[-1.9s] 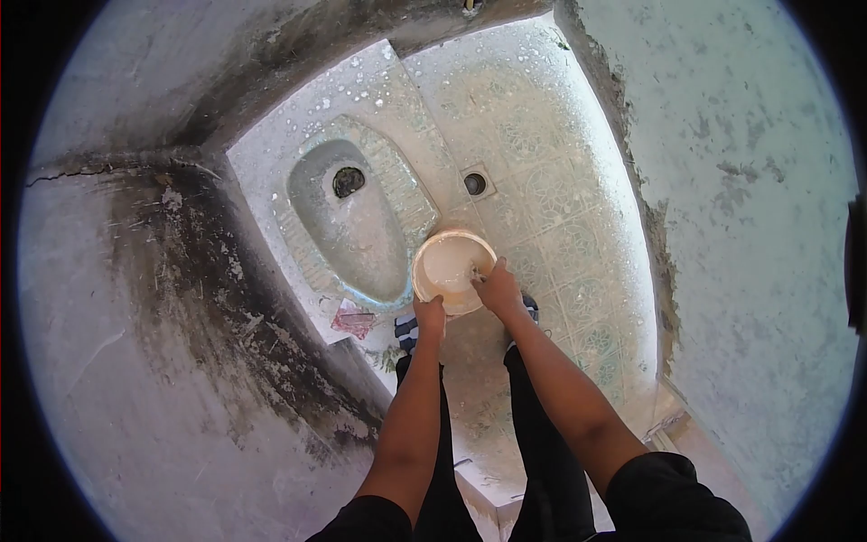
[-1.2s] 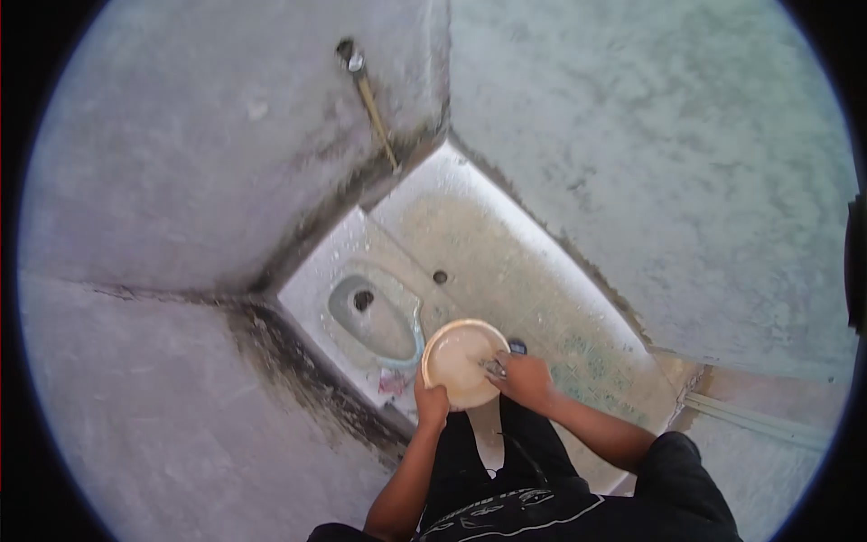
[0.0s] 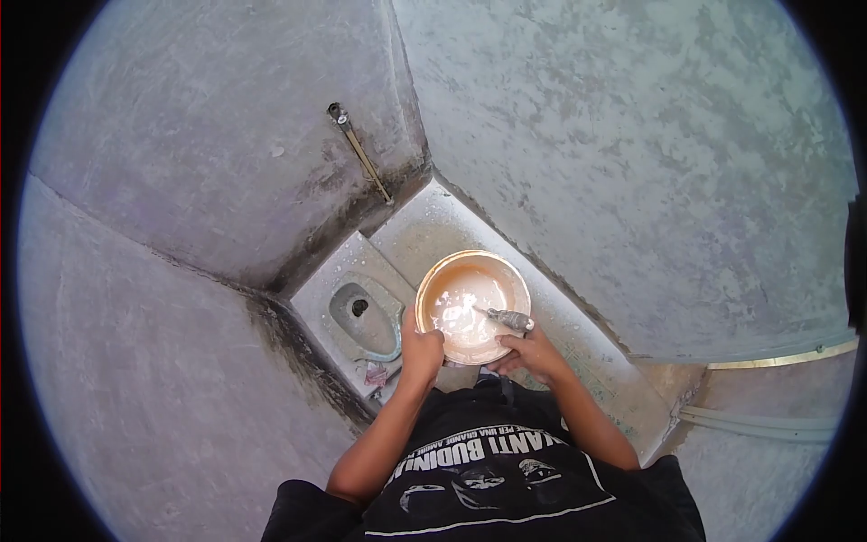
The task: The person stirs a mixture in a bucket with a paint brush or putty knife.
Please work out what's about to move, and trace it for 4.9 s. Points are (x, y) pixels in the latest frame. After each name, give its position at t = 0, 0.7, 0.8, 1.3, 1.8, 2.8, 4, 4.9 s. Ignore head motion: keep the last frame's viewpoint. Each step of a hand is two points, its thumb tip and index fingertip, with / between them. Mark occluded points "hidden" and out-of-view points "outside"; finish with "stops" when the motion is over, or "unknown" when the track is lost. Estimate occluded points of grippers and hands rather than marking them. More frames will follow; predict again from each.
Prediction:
small plastic bucket: (473, 308) (519, 307) (518, 313) (511, 295) (463, 277) (492, 298) (488, 305) (458, 295)
putty knife: (503, 317) (562, 309) (568, 311) (569, 297) (528, 273) (488, 243) (468, 311) (432, 256)
right hand: (499, 344)/(510, 307) (573, 340)/(565, 289) (579, 344)/(572, 285) (573, 341)/(574, 283) (533, 320)/(550, 246) (520, 289)/(518, 273) (476, 325)/(486, 319) (452, 284)/(458, 265)

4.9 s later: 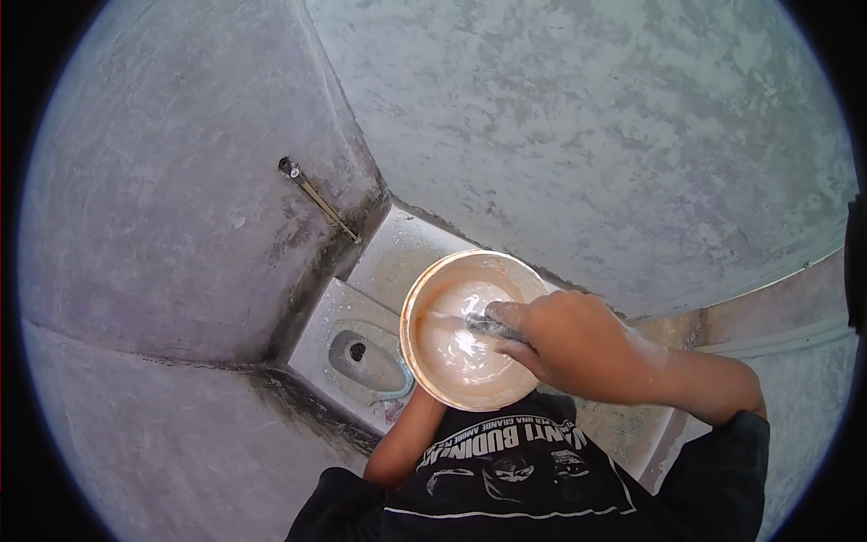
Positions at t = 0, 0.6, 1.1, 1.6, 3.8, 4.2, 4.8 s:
small plastic bucket: (478, 331) (470, 320) (465, 318) (490, 322) hidden hidden (482, 340)
putty knife: (478, 324) (469, 341) (513, 318) (496, 325) (481, 336) (458, 360) (485, 361)
left hand: (443, 316)/(477, 309) (412, 319)/(447, 299) (425, 314)/(448, 301) (406, 316)/(448, 292) unknown
right hand: (508, 346)/(503, 323) (488, 345)/(492, 333) (577, 352)/(545, 321) (511, 349)/(511, 330) (497, 354)/(501, 336) (474, 361)/(480, 347) (492, 363)/(506, 355)

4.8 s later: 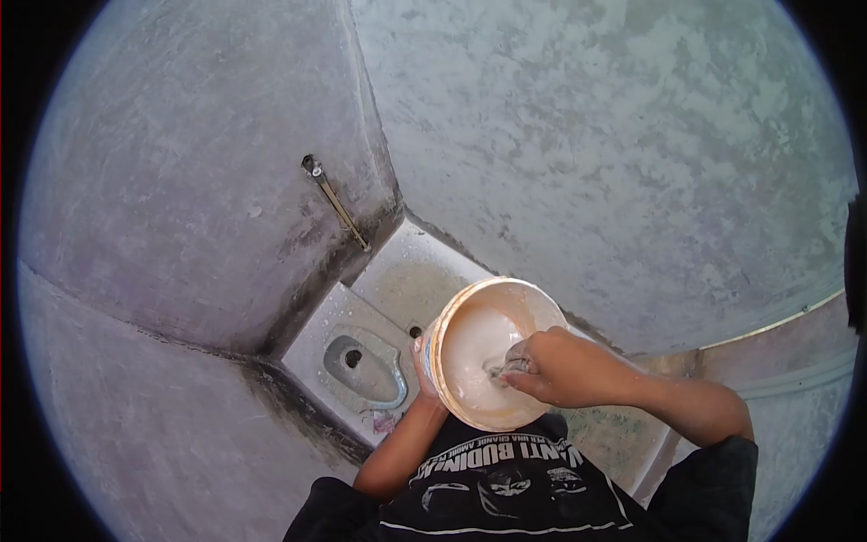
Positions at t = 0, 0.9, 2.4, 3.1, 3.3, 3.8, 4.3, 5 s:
putty knife: (504, 370) (497, 320) (502, 315) (502, 333) (501, 327) (463, 356) (485, 377) (476, 372)
right hand: (512, 372)/(523, 366) (528, 351)/(519, 318) (519, 349)/(525, 328) (530, 346)/(520, 327) (518, 358)/(522, 340) (484, 358)/(489, 367) (497, 386)/(506, 378) (494, 379)/(495, 370)

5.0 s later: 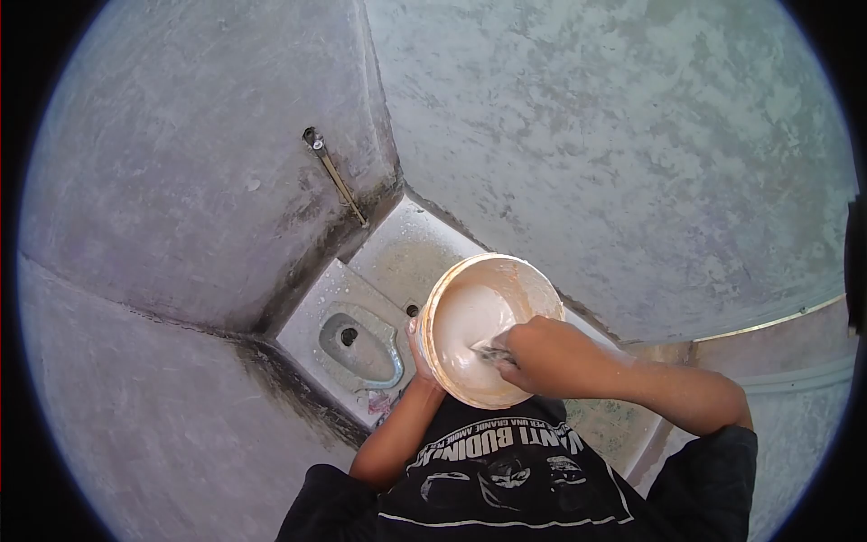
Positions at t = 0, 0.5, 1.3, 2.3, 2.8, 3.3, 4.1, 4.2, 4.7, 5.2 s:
small plastic bucket: (492, 331) (490, 330) (493, 348) (482, 330) (492, 336) (489, 333) (491, 331) (488, 331) (489, 329) (470, 325)
putty knife: (492, 352) (506, 339) (483, 364) (501, 329) (477, 303) (488, 355) (494, 355) (488, 346) (480, 304) (498, 327)
left hand: (411, 317)/(453, 296) (411, 317)/(455, 297) (413, 325)/(449, 306) (408, 318)/(455, 299) (416, 320)/(457, 304) (431, 319)/(470, 306) (464, 323)/(481, 307) (455, 316)/(481, 304) (427, 317)/(461, 306) (433, 312)/(467, 305)
right hand: (511, 360)/(511, 350) (523, 354)/(528, 340) (520, 374)/(506, 360) (526, 339)/(523, 331) (509, 323)/(501, 315) (504, 363)/(505, 349) (509, 359)/(504, 347) (507, 348)/(509, 340) (507, 323)/(489, 309) (534, 342)/(520, 319)

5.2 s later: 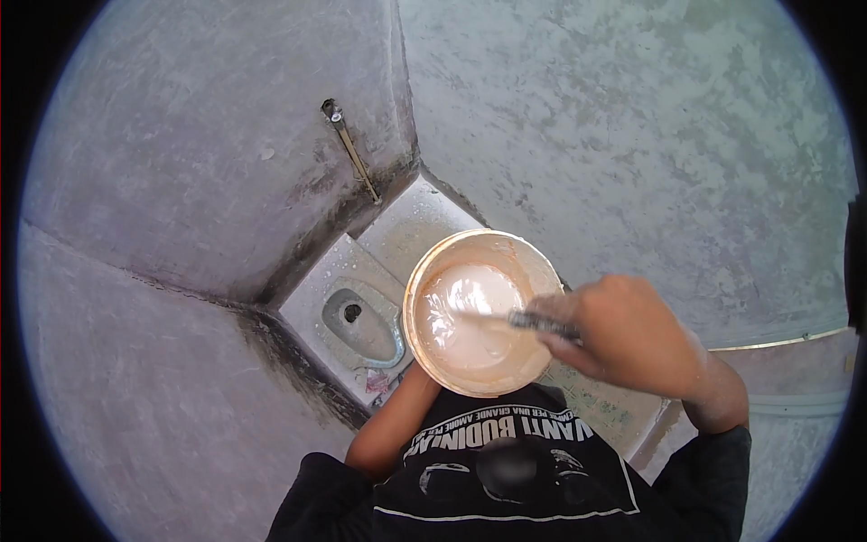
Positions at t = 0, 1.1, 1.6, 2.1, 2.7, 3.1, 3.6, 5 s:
small plastic bucket: (484, 313) (502, 329) (496, 323) (493, 327) (478, 338) (467, 362) (469, 371) (378, 348)
putty knife: (522, 320) (515, 305) (489, 340) (501, 359) (489, 344) (470, 392) (477, 423) (373, 386)
left hand: (447, 297)/(481, 292) (431, 307)/(472, 297) (431, 307)/(472, 290) (425, 318)/(461, 295) (405, 344)/(441, 316) (396, 389)/(425, 350) (402, 397)/(423, 365) (371, 355)/(358, 328)
right hand: (558, 339)/(545, 314) (537, 326)/(533, 304) (526, 351)/(517, 338) (516, 365)/(518, 354) (527, 367)/(512, 354) (509, 397)/(490, 376) (512, 411)/(488, 407) (386, 382)/(391, 369)

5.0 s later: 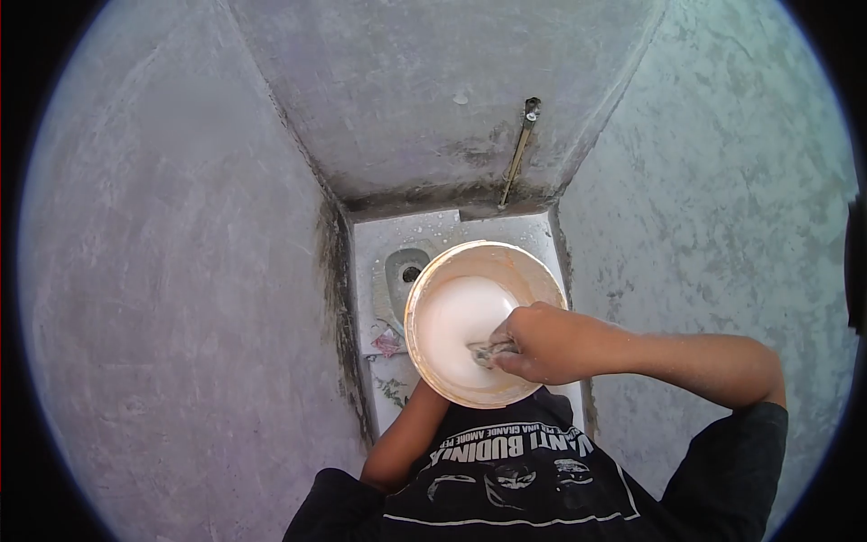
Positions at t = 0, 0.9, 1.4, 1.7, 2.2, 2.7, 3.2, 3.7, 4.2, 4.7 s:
small plastic bucket: (486, 324) (544, 308) (546, 305) (547, 303) (561, 321) (555, 310) (548, 305) (550, 303) (552, 300) (565, 300)
putty knife: (490, 352) (583, 300) (594, 318) (606, 280) (623, 317) (612, 324) (615, 313) (599, 305) (697, 248) (577, 268)
left hand: (479, 325)/(480, 296) (505, 293)/(533, 279) unknown
right hand: (510, 357)/(514, 349) (605, 308)/(597, 297) (628, 323)/(623, 317) (635, 294)/(626, 281) (658, 314)/(641, 306) (652, 319)/(642, 314) (658, 318)/(650, 308) (619, 307)/(615, 296) (739, 264)/(729, 236) (596, 285)/(581, 266)

